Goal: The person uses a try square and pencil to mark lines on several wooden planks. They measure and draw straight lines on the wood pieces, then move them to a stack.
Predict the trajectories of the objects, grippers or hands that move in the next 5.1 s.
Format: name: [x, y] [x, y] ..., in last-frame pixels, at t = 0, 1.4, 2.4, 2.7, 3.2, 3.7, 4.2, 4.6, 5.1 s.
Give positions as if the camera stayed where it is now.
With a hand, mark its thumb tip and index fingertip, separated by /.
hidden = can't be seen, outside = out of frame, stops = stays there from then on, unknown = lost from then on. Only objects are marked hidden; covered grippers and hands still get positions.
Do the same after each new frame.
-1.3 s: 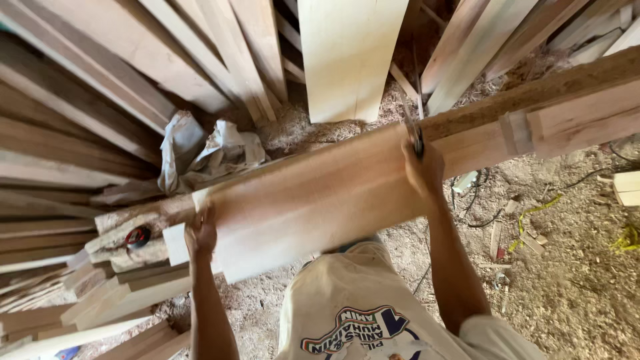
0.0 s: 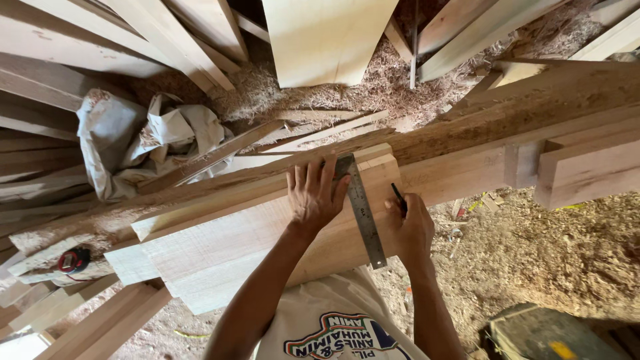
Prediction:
steel try square with orange handle: [359, 200] [368, 190] [363, 199] [355, 189] [354, 183] [350, 205] [168, 256] [200, 241] [183, 249]
black pencil: [398, 197] [403, 195] [388, 181] [393, 240] [400, 200] [408, 154] [232, 219] [230, 193] [228, 196]
left hand: [347, 176]/[333, 154] [354, 170]/[343, 145] [362, 197]/[333, 152] [361, 212]/[325, 150] [360, 212]/[323, 146] [329, 183]/[319, 152] [212, 237]/[192, 221] [230, 244]/[224, 227] [204, 227]/[187, 209]
right hand: [387, 201]/[398, 202] [385, 198]/[396, 201] [382, 180]/[380, 173] [383, 229]/[384, 221] [383, 210]/[385, 210] [391, 159]/[376, 162] [217, 229]/[214, 211] [219, 204]/[226, 197] [229, 207]/[214, 197]

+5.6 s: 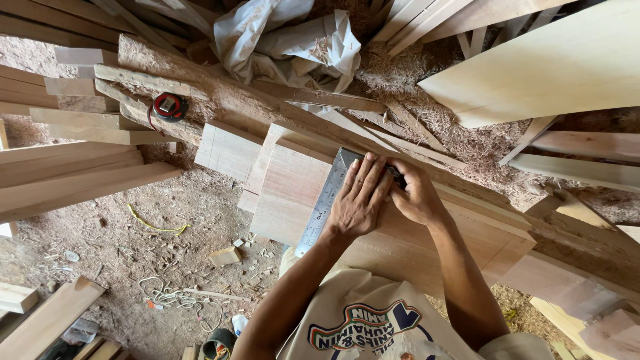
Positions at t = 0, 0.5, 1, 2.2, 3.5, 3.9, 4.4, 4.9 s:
steel try square with orange handle: [327, 192] [327, 191] [328, 189] [330, 172] [326, 175] [323, 192] [368, 204] [502, 278]
black pencil: [397, 176] [395, 176] [401, 175] [293, 227] [295, 229] [344, 122] [429, 230] [488, 304]
left hand: [386, 194]/[389, 168] [382, 193]/[388, 167] [389, 191]/[388, 162] [385, 167]/[377, 146] [379, 173]/[370, 152] [385, 181]/[377, 157] [442, 202]/[438, 190] [428, 214]/[436, 203]
right hand: [393, 186]/[382, 169] [392, 185]/[382, 166] [391, 183]/[381, 167] [286, 234]/[288, 230] [288, 237]/[298, 235] [327, 127]/[336, 126] [417, 236]/[417, 242] [471, 283]/[469, 293]

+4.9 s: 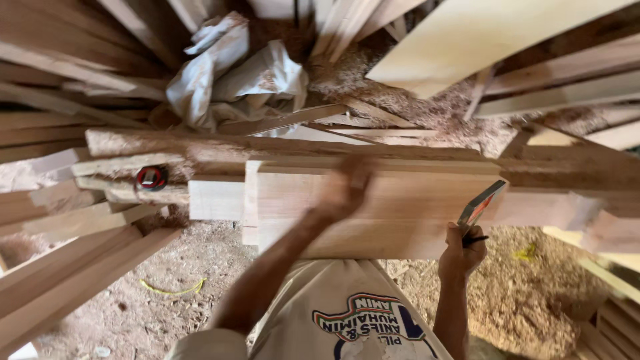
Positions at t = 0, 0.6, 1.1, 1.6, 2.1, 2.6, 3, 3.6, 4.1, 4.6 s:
steel try square with orange handle: [476, 210] [494, 186] [551, 187] [560, 222] [528, 242] [533, 247] [397, 288] [154, 325] [242, 267] [239, 275]
black pencil: [475, 239] [491, 210] [543, 205] [550, 234] [517, 254] hidden hidden hidden hidden hidden
wide pale wooden plank: [372, 213] [383, 211] [430, 236] [438, 258] [425, 294] outside outside outside [69, 352] [28, 315]
left hand: [375, 173]/[377, 161] [335, 179]/[323, 166] [363, 229]/[322, 214] [357, 238]/[328, 219] [388, 292]/[400, 278] [402, 305]/[414, 298] outside outside [119, 321]/[123, 316] [88, 282]/[77, 270]
right hand: [453, 226]/[455, 236] [475, 206]/[477, 201] [515, 204]/[528, 182] [525, 231]/[520, 218] [498, 250]/[492, 241] [506, 257]/[497, 255] [376, 303]/[378, 300] [177, 337]/[173, 318] [246, 291]/[255, 285] [241, 297]/[259, 301]

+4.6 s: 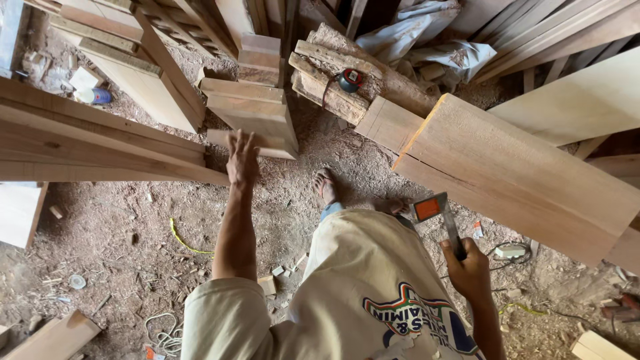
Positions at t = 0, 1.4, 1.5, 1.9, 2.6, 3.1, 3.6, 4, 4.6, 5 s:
steel try square with orange handle: [449, 222] [497, 221] [490, 206] [481, 192] [478, 188] [475, 189] [475, 189] [486, 175] [473, 185] [479, 170]
black pencil: hidden [605, 267] [585, 251] [565, 247] [564, 241] [565, 242] [555, 220] [466, 199] [506, 116] [459, 186]
wide pale wooden plank: [252, 143] [335, 238] stops
left hand: [255, 151]/[253, 136] [472, 255]/[470, 247] [474, 245]/[471, 237] [471, 224]/[470, 219] [470, 222]/[468, 218] [469, 223]/[467, 218] [470, 221]/[468, 218] [474, 219]/[462, 220] [469, 217]/[458, 222] [468, 217]/[457, 222]
right hand: [444, 241]/[452, 254] [590, 267]/[599, 257] [576, 255]/[578, 245] [553, 249]/[549, 243] [556, 252]/[545, 245] [556, 253]/[547, 246] [543, 234]/[532, 234] [456, 212]/[456, 207] [499, 122]/[505, 125] [451, 200]/[450, 196]

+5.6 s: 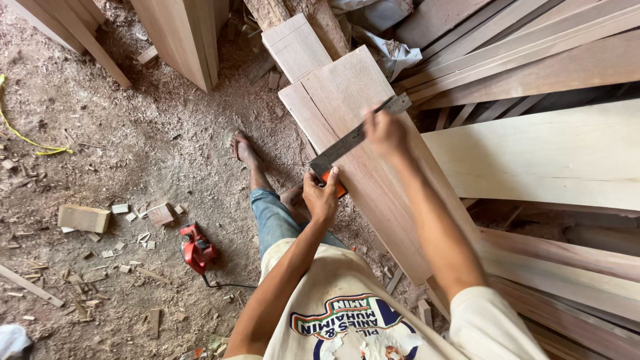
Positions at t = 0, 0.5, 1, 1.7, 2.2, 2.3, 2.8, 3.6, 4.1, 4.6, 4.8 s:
steel try square with orange handle: [348, 142] [357, 142] [375, 151] [354, 132] [350, 128] [349, 126] [349, 121] [352, 120] [353, 131] [427, 223] [430, 234]
black pencil: [382, 106] [424, 141] [518, 226] [437, 226] [427, 211] [424, 206] [326, 126] [386, 189] [420, 225] [409, 269] [406, 278]
left hand: [335, 169]/[323, 173] [340, 171]/[337, 173] [354, 182]/[352, 179] [334, 162]/[331, 160] [330, 158]/[331, 159] [329, 156]/[329, 158] [321, 156]/[316, 155] [322, 157]/[313, 158] [332, 159]/[325, 153] [399, 237]/[395, 227] [402, 245]/[401, 237]
right hand: [366, 112]/[368, 121] [410, 132]/[399, 136] [523, 216]/[505, 209] [431, 216]/[417, 215] [418, 201]/[405, 203] [414, 196]/[401, 198] [312, 129]/[312, 135] [300, 137]/[303, 136] [412, 213]/[411, 210] [408, 259]/[409, 258] [409, 270]/[409, 270]

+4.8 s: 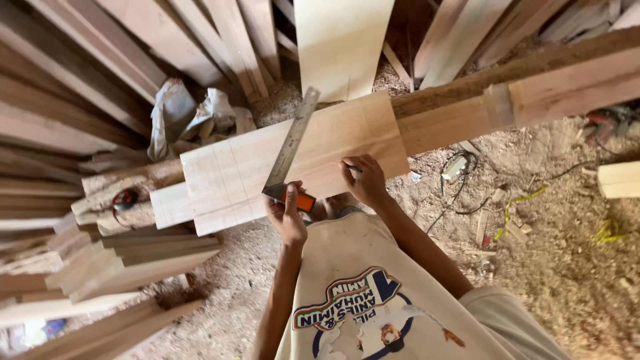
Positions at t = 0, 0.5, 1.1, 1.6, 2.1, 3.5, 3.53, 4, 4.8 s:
steel try square with orange handle: [287, 155] [350, 164] [390, 146] [387, 151] [387, 150] [386, 149] [386, 150] [389, 152] [375, 153]
black pencil: [353, 167] [395, 196] [406, 186] [405, 188] [407, 188] [407, 187] [406, 188] [423, 181] [388, 97]
left hand: [291, 189]/[287, 186] [366, 212]/[363, 202] [390, 202]/[403, 175] [389, 204]/[399, 175] [393, 205]/[401, 175] [393, 206]/[400, 174] [394, 205]/[400, 174] [392, 209]/[392, 166] [368, 210]/[381, 164]
right hand: [342, 165]/[345, 163] [387, 201]/[377, 205] [398, 182]/[391, 189] [393, 184]/[388, 184] [395, 184]/[388, 183] [396, 184]/[389, 186] [395, 184]/[389, 186] [412, 181]/[409, 185] [380, 92]/[382, 85]

